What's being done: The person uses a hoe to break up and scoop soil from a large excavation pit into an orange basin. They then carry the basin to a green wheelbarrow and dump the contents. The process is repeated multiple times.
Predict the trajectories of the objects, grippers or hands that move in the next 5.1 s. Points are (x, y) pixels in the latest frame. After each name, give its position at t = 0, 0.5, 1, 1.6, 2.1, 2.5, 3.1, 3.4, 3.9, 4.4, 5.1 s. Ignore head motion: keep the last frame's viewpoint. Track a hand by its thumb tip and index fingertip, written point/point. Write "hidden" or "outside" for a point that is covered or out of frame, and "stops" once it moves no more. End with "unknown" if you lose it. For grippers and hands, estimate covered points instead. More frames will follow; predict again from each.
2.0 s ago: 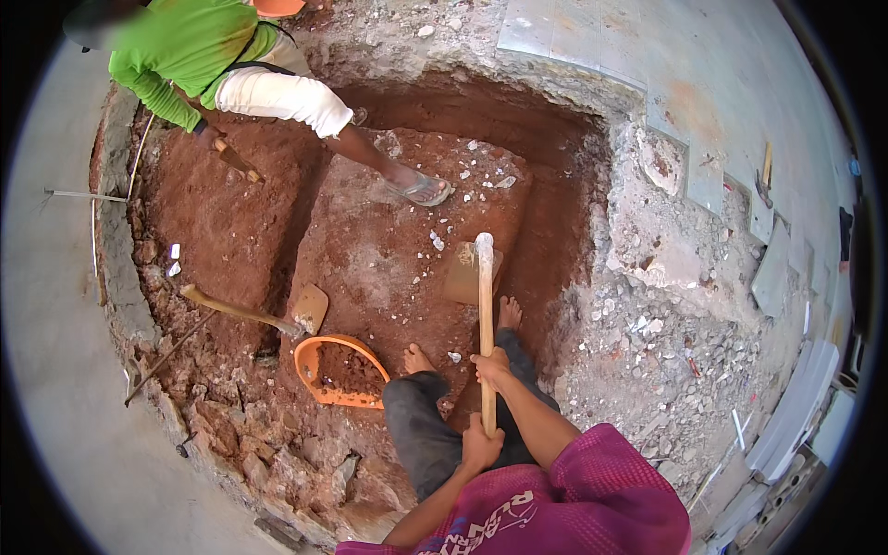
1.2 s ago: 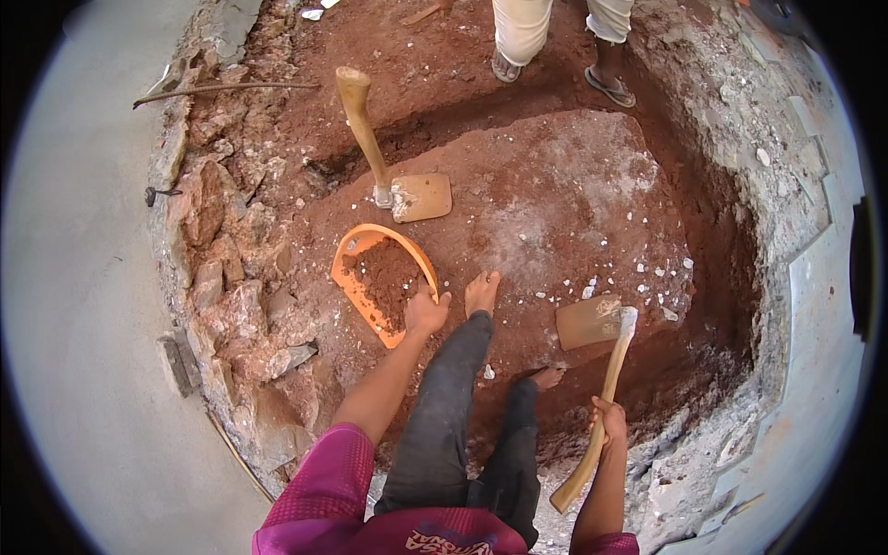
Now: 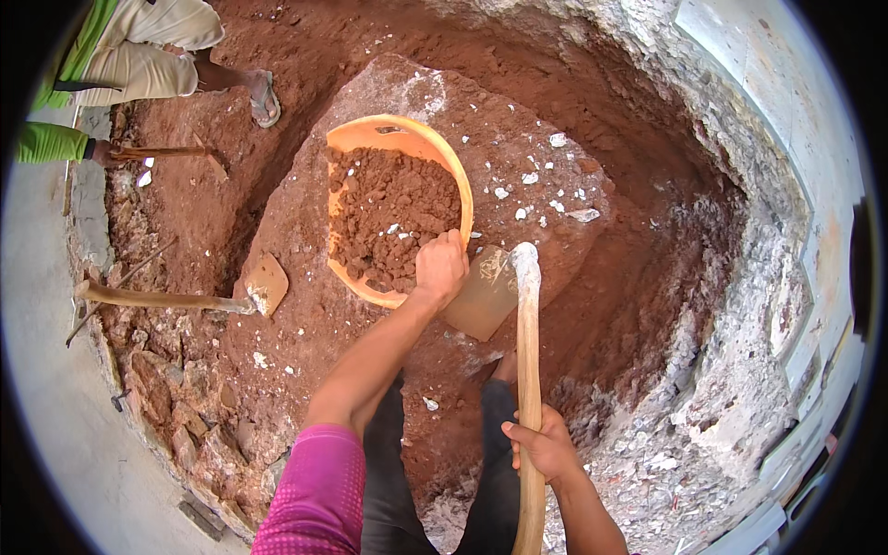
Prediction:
wooden-handled hoe: (529, 354) (517, 364) (519, 366) (518, 390) (499, 375) (479, 337) (446, 191) (463, 54) (578, 59) (587, 137) (546, 88)
orange plastic basin: (397, 211) (437, 201) (408, 198) (398, 198) stops
left hand: (460, 251)/(454, 246) (344, 260)/(352, 248) (341, 255)/(323, 245) (313, 283)/(309, 266) (185, 347)/(191, 333) (129, 124)/(136, 121) outside outside outside (474, 80)/(480, 75) (438, 46)/(444, 44)
right hand: (504, 425)/(517, 418) (490, 442)/(505, 437) (483, 442)/(497, 428) (495, 427)/(505, 421) (471, 395)/(479, 395) (419, 373)/(440, 378) (369, 157)/(377, 176) (419, 22)/(417, 30) (530, 18)/(531, 33) (556, 108)/(553, 121) (518, 69)/(522, 92)

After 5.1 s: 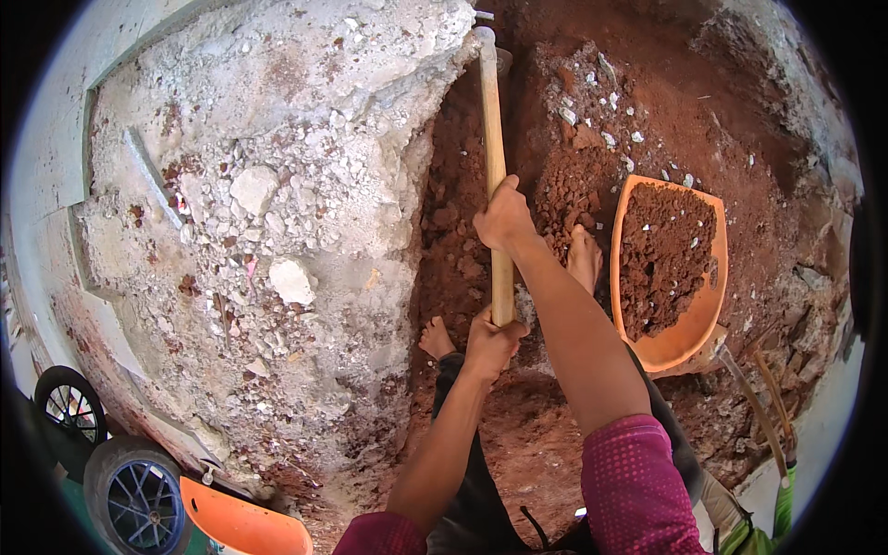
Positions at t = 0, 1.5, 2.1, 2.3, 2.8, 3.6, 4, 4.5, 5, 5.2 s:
wooden-handled hoe: (495, 166) (825, 310) (748, 417) (706, 402) (662, 368) (520, 98) (503, 156) (485, 249) (491, 281) (498, 293)
right hand: (479, 213)/(506, 193) (773, 254)/(746, 259) (718, 420)/(717, 411) (665, 403)/(669, 396) (636, 367)/(640, 369) (513, 126)/(532, 125) (489, 199)/(512, 186) (472, 297)/(502, 270) (475, 304)/(491, 290) (480, 290)/(490, 285)

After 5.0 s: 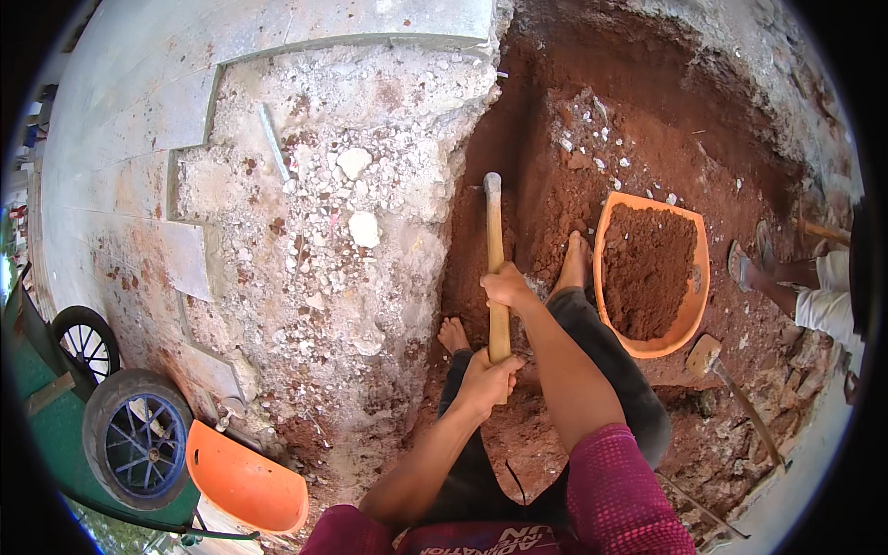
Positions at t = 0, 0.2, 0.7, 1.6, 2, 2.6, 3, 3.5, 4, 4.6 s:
wooden-handled hoe: (495, 257) (498, 256) (578, 245) (701, 375) (664, 356) (656, 351) (633, 245) (520, 170) (507, 201) (491, 250)
left hand: (523, 359)/(514, 362) (542, 335)/(533, 339) (714, 369)/(682, 362) (626, 511)/(619, 473) (522, 457)/(537, 420) (477, 362)/(482, 352) (521, 424)/(511, 408) (529, 302)/(521, 288) (524, 302)/(518, 293) (515, 366)/(508, 357)
right hand: (484, 280)/(497, 275) (487, 264)/(495, 264) (565, 249)/(569, 261) (676, 385)/(676, 381) (666, 325)/(665, 329) (664, 335)/(666, 336) (605, 253)/(610, 250) (517, 189)/(532, 188) (499, 195)/(515, 189) (479, 266)/(499, 251)

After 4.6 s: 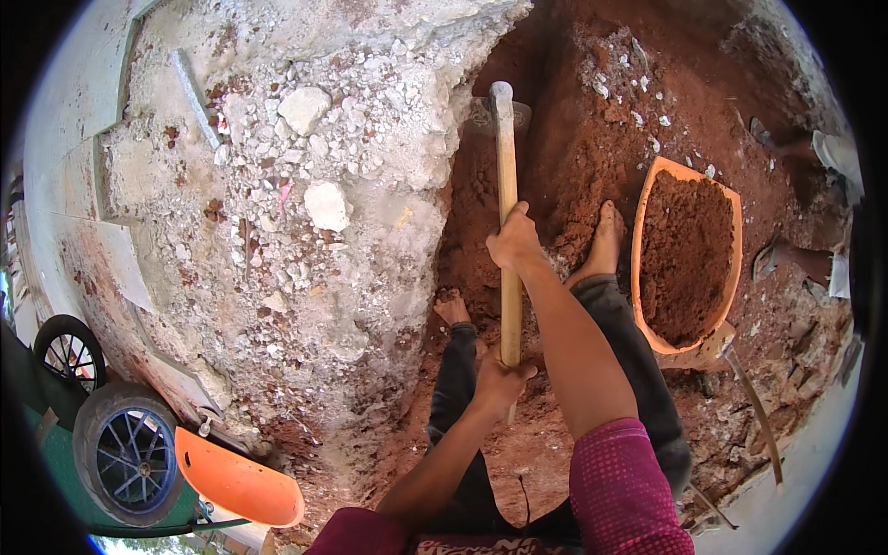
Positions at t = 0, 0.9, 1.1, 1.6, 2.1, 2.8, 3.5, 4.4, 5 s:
wooden-handled hoe: (509, 215) (543, 282) (580, 307) (745, 398) (681, 381) (697, 389) (504, 285) (536, 216) (536, 216)
orange plastic basin: (687, 255) (687, 255) (687, 255) (687, 255) (687, 255) (687, 255) (687, 255) (683, 259) (771, 415)
left hand: (535, 365)/(525, 350) (607, 458)/(593, 409) (650, 547)/(646, 460) unknown
right hand: (492, 235)/(518, 215) (515, 259)/(527, 251) (548, 278)/(554, 276) (769, 431)/(759, 425) (677, 373)/(681, 372) (690, 402)/(699, 397) (518, 422)/(527, 385) (727, 255)/(715, 265) (834, 332)/(816, 359)

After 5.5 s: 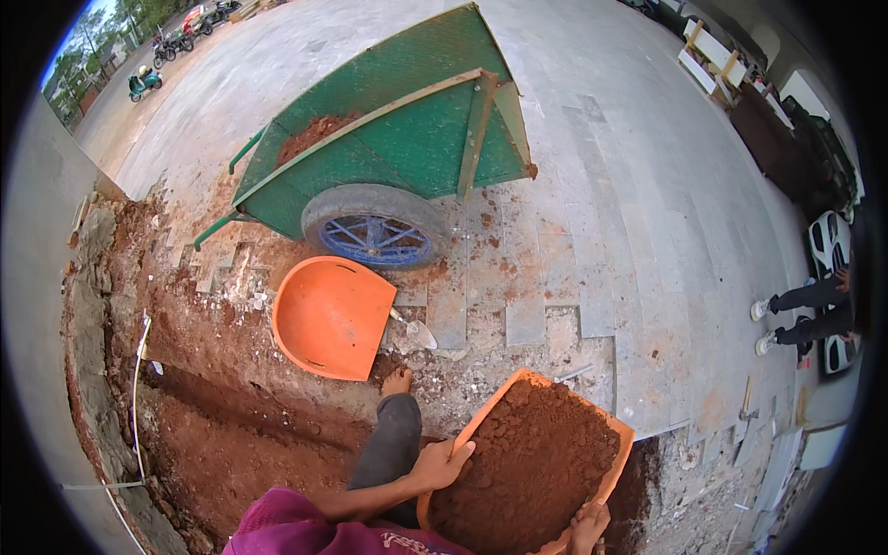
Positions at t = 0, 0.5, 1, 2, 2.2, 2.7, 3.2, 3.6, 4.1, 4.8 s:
orange plastic basin: (527, 468) (366, 185) (366, 140) (338, 116) (353, 103) (300, 134) (183, 291) (257, 548) outside (508, 530)
left hand: (470, 443)/(457, 455) (257, 176)/(267, 217) (283, 139)/(285, 163) (224, 123)/(245, 133) (245, 137)/(263, 141) (338, 370)/(339, 376) (462, 465)/(474, 460) (486, 443)/(495, 431) (539, 530)/(540, 518) (541, 482)/(539, 469)
right hand: (601, 495)/(587, 505) (502, 141)/(497, 145) (435, 72)/(431, 75) (405, 64)/(407, 81) (402, 32)/(403, 47) (282, 15)/(298, 21) (107, 256)/(111, 243) outside outside outside

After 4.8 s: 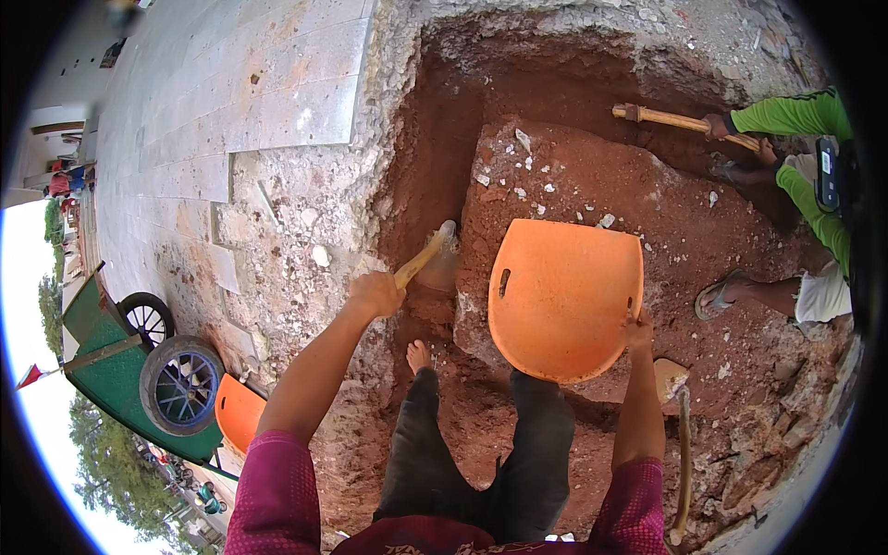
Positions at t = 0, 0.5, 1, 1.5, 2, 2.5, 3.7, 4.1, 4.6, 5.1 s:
wooden-handled hoe: (419, 262) (417, 313) (447, 277) (449, 262) (433, 303) (424, 346) (502, 435) (522, 379) (530, 355) (467, 240)
left hand: (406, 285)/(386, 282) (399, 404)/(398, 399) (429, 402)/(425, 386) (439, 365)/(433, 360) (419, 404)/(415, 398) (414, 425)/(410, 423) outside (417, 448)/(421, 431) (425, 439)/(423, 427) (437, 359)/(437, 350)
right hand: (636, 313)/(637, 304) (459, 305)/(478, 302) (421, 298)/(430, 303) (429, 266)/(440, 270) (415, 312)/(432, 310) (414, 348)/(424, 348) (507, 448)/(509, 437) (490, 387)/(504, 385) (451, 382)/(468, 377) (431, 263)/(442, 262)

